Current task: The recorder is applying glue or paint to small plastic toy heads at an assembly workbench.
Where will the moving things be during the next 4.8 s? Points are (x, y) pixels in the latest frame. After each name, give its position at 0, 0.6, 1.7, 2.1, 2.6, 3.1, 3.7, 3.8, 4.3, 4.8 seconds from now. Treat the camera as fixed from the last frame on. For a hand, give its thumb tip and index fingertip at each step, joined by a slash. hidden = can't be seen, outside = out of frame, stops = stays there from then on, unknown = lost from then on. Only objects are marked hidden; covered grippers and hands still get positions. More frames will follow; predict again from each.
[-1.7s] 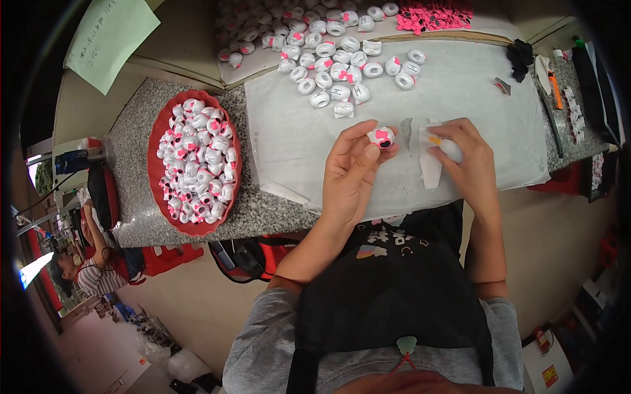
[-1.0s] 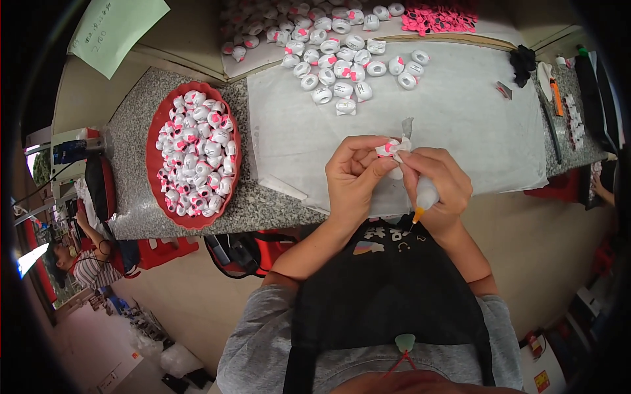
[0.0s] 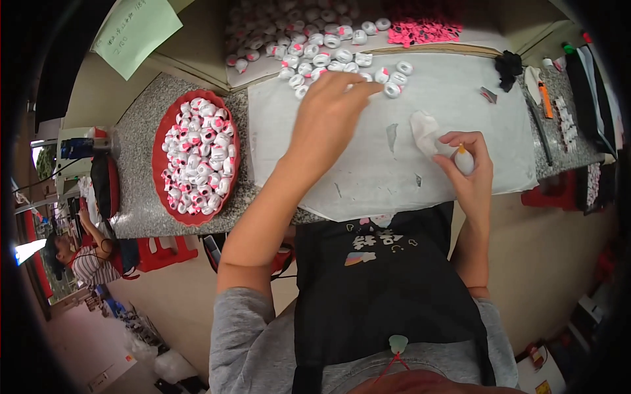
glue bottle with orange nozzle: (463, 161) (470, 162) (444, 188) (431, 200) (430, 202) (429, 200) (439, 53) (415, 41) (420, 127) (426, 158)
white toy head with pink bow: (392, 90) (377, 129) (368, 143) (369, 144) (374, 146) (375, 146) (343, 135) (341, 134) (368, 144) (369, 141)
tiny pink toy sunglasses: hidden hidden hidden hidden hidden hidden hidden hidden (376, 127) (397, 146)
left hand: (357, 105)/(366, 87) (382, 142)/(380, 123) (375, 161)/(364, 127) (374, 163)/(366, 128) (380, 166)/(370, 130) (381, 164)/(375, 134) (354, 152)/(336, 122) (355, 151)/(336, 122) (373, 162)/(362, 130) (371, 159)/(367, 127)
right hand: (443, 157)/(457, 143) (464, 173)/(470, 145) unknown

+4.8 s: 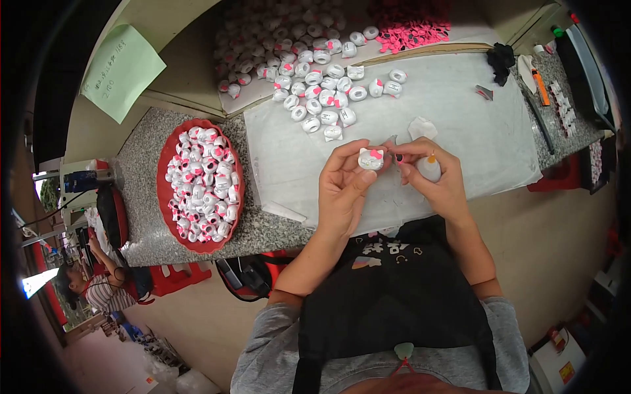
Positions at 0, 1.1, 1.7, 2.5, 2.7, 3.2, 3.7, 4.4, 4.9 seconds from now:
glue bottle with orange nozzle: (429, 167) (441, 170) (432, 168) (430, 176) (430, 175) (431, 172) (451, 145) (413, 181) (413, 169)
crumpled white tissue: (422, 129) (422, 129) (422, 129) (422, 129) (422, 129) (422, 129) (416, 140) (373, 163) (403, 140)
white toy head with pink bow: (371, 158) (386, 165) (385, 167) (395, 178) (396, 176) (396, 169) (362, 152) (364, 158) (375, 164)
tiny pink toy sunglasses: (399, 158) (394, 178) (390, 175) (396, 185) (398, 183) (394, 176) (365, 159) (365, 165) (376, 173)
left hand: (374, 175)/(367, 142) (385, 180)/(384, 153) (386, 179)/(384, 156) (387, 187)/(391, 169) (388, 182)/(392, 164) (388, 182)/(389, 157) (355, 162)/(353, 139) (358, 168)/(357, 146) (368, 178)/(364, 154)
right hand: (404, 169)/(398, 152) (406, 180)/(412, 171) (401, 174)/(407, 161) (397, 189)/(399, 168) (397, 185)/(398, 163) (400, 179)/(396, 155) (426, 148)/(424, 133) (384, 170)/(387, 159) (382, 179)/(381, 155)

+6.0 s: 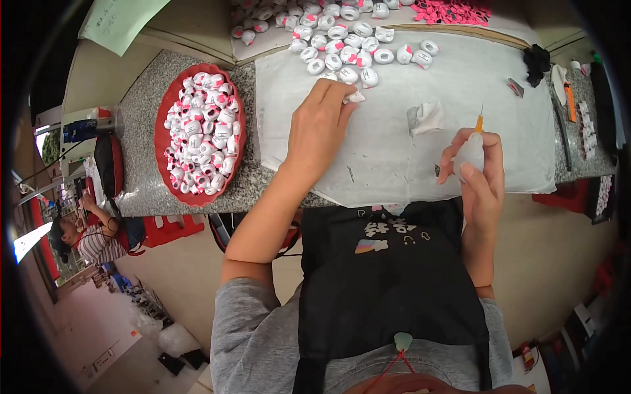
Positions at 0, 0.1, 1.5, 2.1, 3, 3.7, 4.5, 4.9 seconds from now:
glue bottle with orange nozzle: (470, 156) (470, 152) (466, 205) (469, 203) (460, 200) (439, 19) (471, 140) (471, 158)
plain white toy head: (354, 96) (355, 96) (404, 131) (408, 133) (409, 133) (383, 117) (404, 126) (413, 130)
tiny pink toy sunglasses: hidden hidden hidden hidden hidden hidden (429, 124) (419, 150)
left hand: (352, 103)/(354, 84) (352, 106)/(351, 88) (403, 149)/(397, 114) (407, 150)/(401, 115) (410, 151)/(407, 118) (389, 136)/(374, 105) (407, 144)/(396, 109) (408, 145)/(409, 118)
right hand: (468, 164)/(469, 135) (467, 163)/(467, 135) (427, 224)/(483, 201) (432, 219)/(483, 199) (434, 213)/(475, 193) (432, 28)/(436, 11) (433, 136)/(439, 126) (433, 156)/(437, 148)

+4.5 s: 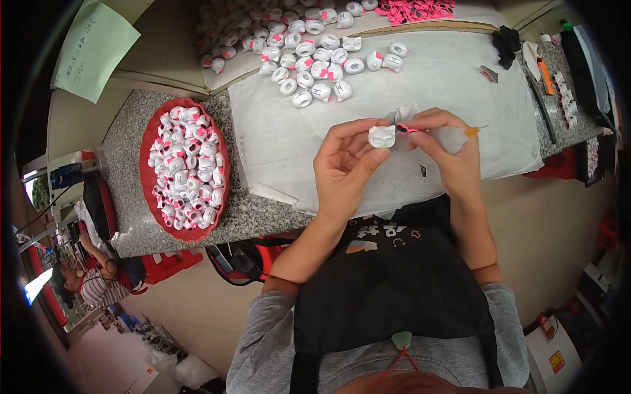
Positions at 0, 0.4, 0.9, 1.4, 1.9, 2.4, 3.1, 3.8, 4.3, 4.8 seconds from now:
glue bottle with orange nozzle: (451, 138) (453, 156) (448, 150) (440, 161) (443, 160) (442, 158) (441, 156) (446, 165) stops
plain white toy head: (382, 136) (391, 138) (394, 146) (402, 159) (404, 157) (403, 154) (394, 148) (405, 160) stops
tiny pink toy sunglasses: (406, 129) (400, 157) (393, 155) (402, 168) (404, 166) (402, 163) (395, 156) (404, 169) stops
left hand: (387, 154)/(371, 120) (389, 154)/(385, 127) (394, 163)/(388, 134) (393, 173)/(396, 149) (394, 169)/(398, 145) (394, 169)/(395, 142) (384, 157)/(387, 132) (400, 173)/(397, 148) stops
right hand: (412, 141)/(417, 129) (415, 160)/(418, 152) (412, 154)/(416, 139) (403, 173)/(403, 144) (406, 169)/(406, 142) (408, 167)/(404, 138) (408, 162)/(400, 136) (412, 173)/(406, 148) (413, 169)/(406, 144) (415, 177)/(410, 152)

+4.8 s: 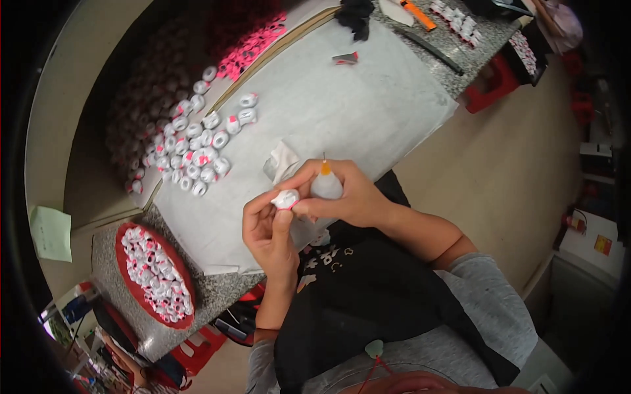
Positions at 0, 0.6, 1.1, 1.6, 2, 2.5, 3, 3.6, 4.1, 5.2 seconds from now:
glue bottle with orange nozzle: (326, 184) (417, 85) outside (482, 8) (361, 120) (352, 148) (326, 194) (320, 219) (326, 217) (323, 172)
plain white toy head: (286, 199) (384, 77) hidden hidden hidden hidden hidden hidden hidden hidden
white toy head with pink bow: (248, 99) (248, 99) (248, 99) (248, 99) (244, 99) (247, 121) (259, 187) (265, 190) (267, 190) (253, 190)
tiny pink toy sunglasses: (286, 209) (379, 84) hidden hidden hidden hidden hidden hidden hidden hidden
left hand: (284, 210)/(273, 192) (298, 177)/(256, 133) (145, 268)/(133, 259) (154, 273)/(138, 264) (233, 130)/(231, 113) (254, 129)/(247, 115) (263, 204)/(238, 179) (271, 208)/(243, 182) (273, 208)/(246, 181) (261, 205)/(235, 182)
right hand: (300, 210)/(285, 190) (393, 89)/(393, 67) outside (457, 6)/outside (360, 129)/(355, 104) (352, 161)/(343, 128) (319, 213)/(339, 167) (308, 247)/(325, 206) (313, 246)/(327, 205) (314, 190)/(325, 147)

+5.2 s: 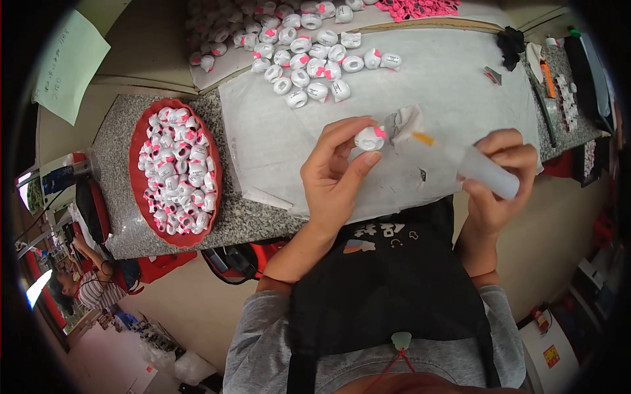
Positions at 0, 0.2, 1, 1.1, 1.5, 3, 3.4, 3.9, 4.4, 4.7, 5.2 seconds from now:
glue bottle with orange nozzle: (479, 168) (453, 67) outside (436, 51) (426, 136) (439, 151) (428, 157) (437, 157) (437, 160) (434, 157) (418, 162)
white toy head with pink bow: (370, 138) (351, 138) (358, 133) (357, 134) (376, 134) (385, 143) (392, 154) (399, 164) (397, 156) (394, 157) (285, 164)
tiny pink toy sunglasses: hidden hidden hidden (390, 62) hidden (386, 152) (393, 164) (401, 173) (397, 166) (394, 167) (290, 171)
left hand: (377, 158)/(364, 120) (363, 157)/(336, 114) (364, 150)/(344, 113) (364, 151)/(347, 115) (382, 153)/(369, 116) (386, 160)/(379, 126) (384, 167)/(385, 141) (390, 173)/(394, 156) (389, 170)/(391, 144) (390, 172)/(391, 146) (296, 174)/(279, 161)
right hand: (458, 178)/(494, 151) (440, 75)/(444, 51) outside (403, 61)/(396, 54) (399, 131)/(396, 122) (401, 152)/(407, 148) (393, 175)/(393, 136) (398, 183)/(398, 148) (403, 170)/(395, 139) (402, 171)/(392, 140) (389, 174)/(383, 122)

